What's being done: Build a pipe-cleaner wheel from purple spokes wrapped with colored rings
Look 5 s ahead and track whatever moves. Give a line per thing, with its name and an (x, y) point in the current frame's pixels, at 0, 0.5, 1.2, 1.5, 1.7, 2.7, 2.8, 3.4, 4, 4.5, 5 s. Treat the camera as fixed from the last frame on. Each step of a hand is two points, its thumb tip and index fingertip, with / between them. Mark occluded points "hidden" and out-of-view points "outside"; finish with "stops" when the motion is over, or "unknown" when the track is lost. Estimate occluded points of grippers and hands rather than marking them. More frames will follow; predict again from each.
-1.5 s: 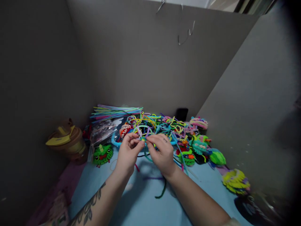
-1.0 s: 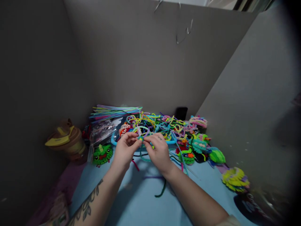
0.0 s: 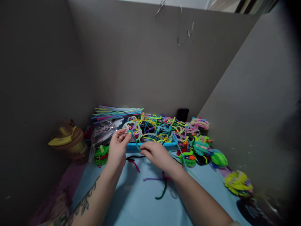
pipe-cleaner wheel with purple spokes and teal strand: (133, 132) (132, 134) (143, 136) (143, 136) (143, 136) (146, 134) (146, 134) (144, 134) (141, 136) (137, 147) (135, 156)
left hand: (132, 134)/(125, 131) (133, 135)/(123, 132) (143, 140)/(135, 134) (144, 142)/(136, 133) (143, 141)/(135, 132) (143, 141)/(140, 138) (145, 142)/(140, 137) (144, 142)/(138, 137) (135, 135)/(134, 140) (136, 136)/(137, 140) (136, 138)/(137, 142)
right hand: (142, 151)/(139, 150) (147, 159)/(144, 161) (148, 143)/(145, 143) (149, 141)/(148, 143) (148, 141)/(150, 138) (152, 136)/(151, 141) (151, 136)/(151, 141) (145, 140)/(146, 144) (147, 138)/(149, 144) (142, 145)/(145, 150) (140, 153)/(144, 157)

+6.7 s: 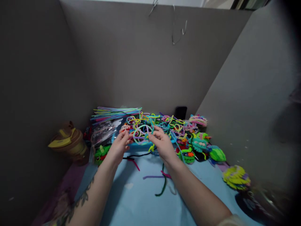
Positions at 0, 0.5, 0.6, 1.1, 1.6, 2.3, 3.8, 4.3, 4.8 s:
pipe-cleaner wheel with purple spokes and teal strand: (142, 134) (141, 133) (141, 133) (140, 135) (141, 137) (141, 138) (136, 132) stops
left hand: (130, 132)/(131, 133) (141, 140)/(139, 132) (141, 140)/(139, 134) (142, 142)/(139, 138) (141, 142)/(138, 137) (141, 142)/(137, 138) (136, 136)/(132, 133) stops
right hand: (148, 135)/(150, 141) (145, 136)/(145, 143) (145, 136)/(145, 144) (144, 138)/(147, 143) (155, 131)/(154, 127) (160, 133)/(156, 134) (143, 142)/(144, 138) (147, 146)/(143, 143) (148, 144)/(138, 137)

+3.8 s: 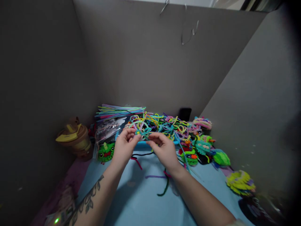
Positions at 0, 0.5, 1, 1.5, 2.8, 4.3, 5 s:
pipe-cleaner wheel with purple spokes and teal strand: (141, 131) (138, 130) (140, 130) (140, 129) (146, 135) (141, 132) (137, 132)
left hand: (141, 135)/(137, 132) (138, 133)/(133, 130) (140, 133)/(135, 132) (141, 134)/(135, 132) (150, 143)/(144, 140) (139, 133)/(135, 133) (138, 133)/(133, 133)
right hand: (148, 141)/(149, 138) (151, 145)/(147, 142) (152, 143)/(142, 136) (153, 145)/(145, 140) (153, 140)/(149, 140) (152, 141)/(150, 141) (152, 147)/(151, 149)

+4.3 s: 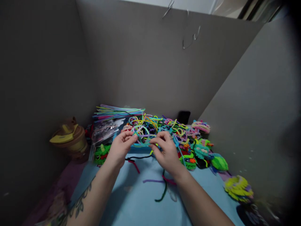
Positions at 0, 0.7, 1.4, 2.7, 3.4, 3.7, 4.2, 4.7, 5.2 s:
pipe-cleaner wheel with purple spokes and teal strand: (141, 134) (136, 134) (146, 140) stops
left hand: (139, 136)/(134, 135) (137, 136)/(132, 135) (145, 142)/(141, 140) (148, 149)/(147, 147) (149, 144)/(142, 134) (148, 145)/(145, 139) (148, 146)/(146, 140) (148, 146)/(146, 142) (150, 147)/(148, 142)
right hand: (152, 144)/(149, 144) (152, 151)/(150, 153) (149, 145)/(147, 143) (149, 144)/(150, 145) (152, 138)/(152, 143) (151, 140)/(150, 144) (160, 135)/(159, 131) (162, 136)/(162, 137) (152, 143)/(152, 144)

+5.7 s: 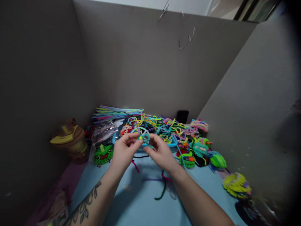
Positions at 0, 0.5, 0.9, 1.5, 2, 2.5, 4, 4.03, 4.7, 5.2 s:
pipe-cleaner wheel with purple spokes and teal strand: (141, 136) (140, 135) (139, 133) (140, 134) (140, 135) (139, 134) (145, 138) (145, 138) (144, 139) (146, 141)
left hand: (143, 141)/(140, 136) (141, 139)/(137, 134) (140, 139)/(137, 135) (141, 139)/(137, 134) (142, 139)/(139, 136) (141, 140)/(138, 137) (147, 145)/(146, 143) (147, 145)/(146, 143) (145, 146)/(144, 143) (146, 150)/(144, 144)
right hand: (144, 147)/(143, 140) (151, 146)/(146, 142) (150, 161)/(142, 163) (150, 142)/(151, 138) (150, 145)/(142, 141) (147, 148)/(139, 143) (152, 142)/(151, 147) (151, 141)/(151, 147) (147, 145)/(151, 149) (147, 142)/(148, 146)

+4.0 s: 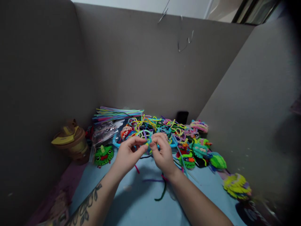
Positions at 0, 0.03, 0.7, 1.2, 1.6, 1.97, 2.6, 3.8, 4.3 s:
left hand: (147, 146)/(146, 143) (147, 146)/(146, 143) (145, 146)/(144, 144) (146, 150)/(144, 145) (141, 141)/(138, 140) (145, 143)/(141, 140) (146, 147)/(145, 140) (143, 143)/(142, 138) (143, 144)/(142, 138)
right hand: (152, 142)/(151, 148) (152, 142)/(151, 147) (147, 145)/(151, 150) (147, 143)/(148, 147) (151, 138)/(153, 145) (148, 140)/(150, 146) (148, 139)/(150, 145) (158, 137)/(154, 137) (149, 142)/(147, 140)

